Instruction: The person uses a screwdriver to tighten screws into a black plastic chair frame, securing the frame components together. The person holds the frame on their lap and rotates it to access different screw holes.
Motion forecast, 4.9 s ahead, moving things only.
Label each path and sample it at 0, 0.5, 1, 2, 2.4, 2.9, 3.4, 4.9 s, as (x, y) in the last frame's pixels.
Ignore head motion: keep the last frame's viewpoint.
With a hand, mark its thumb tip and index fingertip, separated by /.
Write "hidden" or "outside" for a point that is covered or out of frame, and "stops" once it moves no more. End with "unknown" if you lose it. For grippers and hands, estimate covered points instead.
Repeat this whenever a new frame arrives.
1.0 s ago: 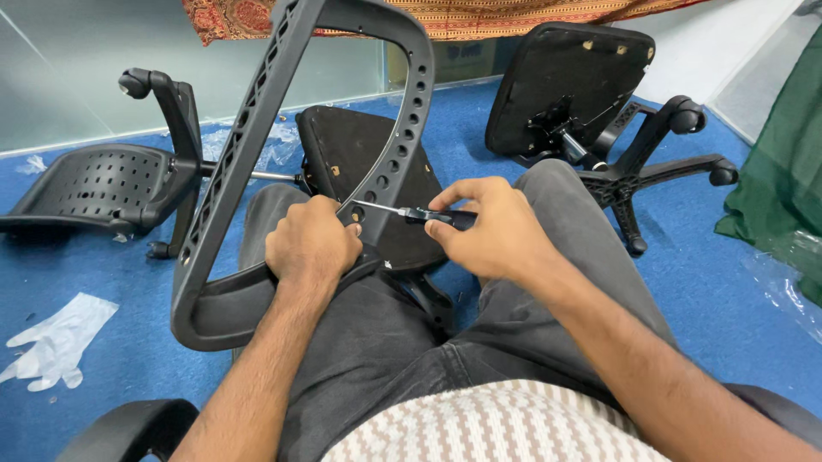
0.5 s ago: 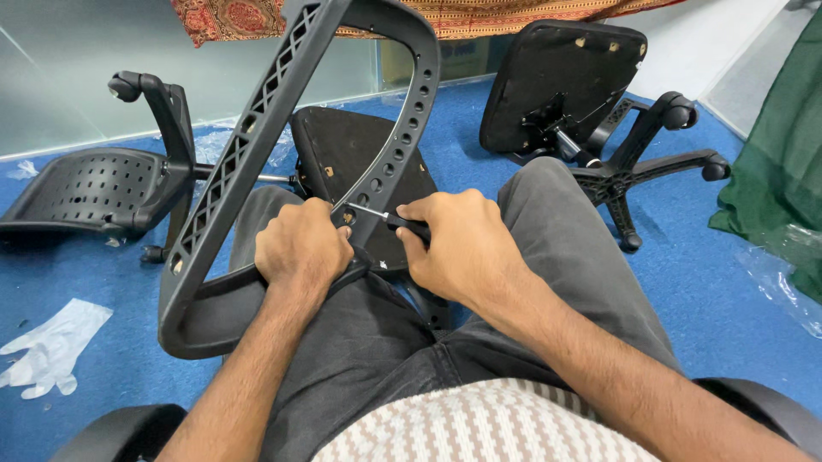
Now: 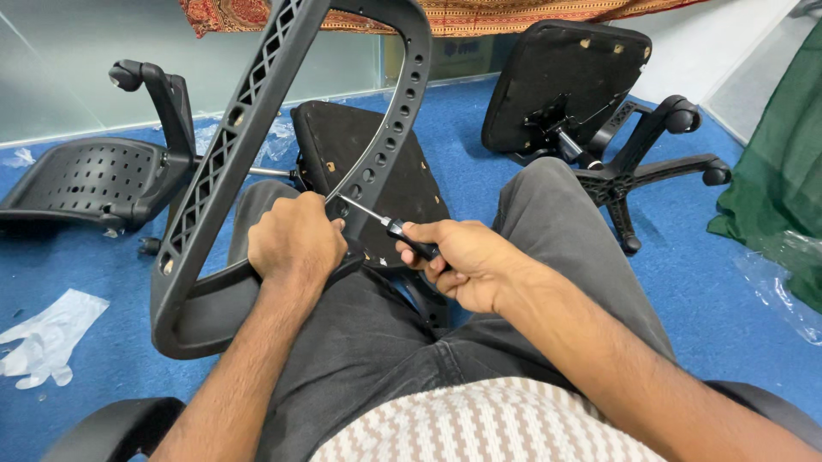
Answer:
black plastic chair frame: (365, 182) (378, 191) (403, 232) (429, 186) (377, 169) (397, 208) (400, 209) (353, 167)
black-handled screwdriver: (398, 230) (463, 153) (530, 163) (495, 165) (480, 181) (495, 180) (493, 186) (400, 200)
left hand: (340, 227)/(317, 224) (356, 232)/(333, 211) (353, 259)/(352, 227) (413, 224)/(413, 179) (367, 208)/(366, 161) (381, 239)/(383, 197) (405, 243)/(388, 196) (353, 210)/(329, 174)
right hand: (407, 229)/(408, 245) (458, 172)/(453, 181) (483, 150)/(481, 175) (465, 151)/(459, 174) (446, 176)/(454, 192) (455, 173)/(467, 186) (456, 176)/(468, 190) (417, 221)/(420, 195)

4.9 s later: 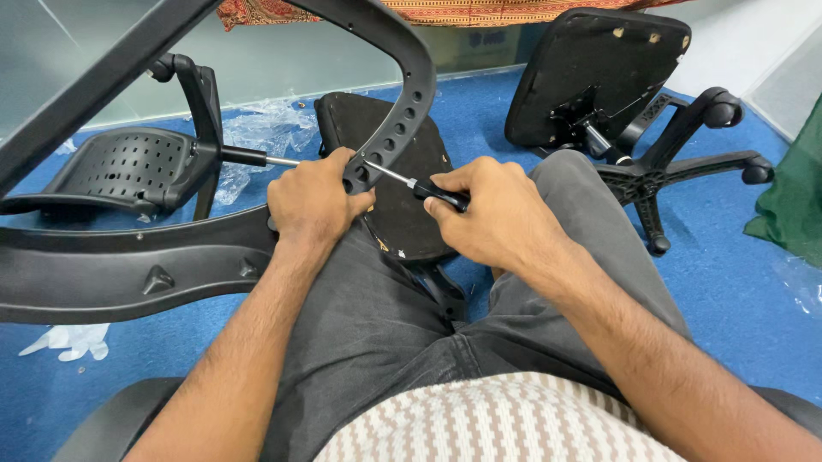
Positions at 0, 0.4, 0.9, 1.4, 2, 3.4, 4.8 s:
black plastic chair frame: (375, 154) (385, 156) (386, 161) (388, 161) (388, 162) (379, 158) (389, 185)
black-handled screwdriver: (421, 187) (425, 188) (423, 191) (423, 191) (423, 191) (468, 149) (475, 143)
left hand: (374, 197)/(351, 161) (375, 202)/(351, 160) (372, 205)/(347, 169) (371, 207)/(347, 171) (372, 209)/(346, 177) (373, 199)/(348, 156) (387, 218)/(369, 177)
right hand: (438, 209)/(441, 183) (436, 206)/(442, 183) (436, 209)/(441, 187) (434, 208)/(440, 190) (431, 208)/(441, 199) (432, 166)/(453, 183) (434, 155)/(445, 158)

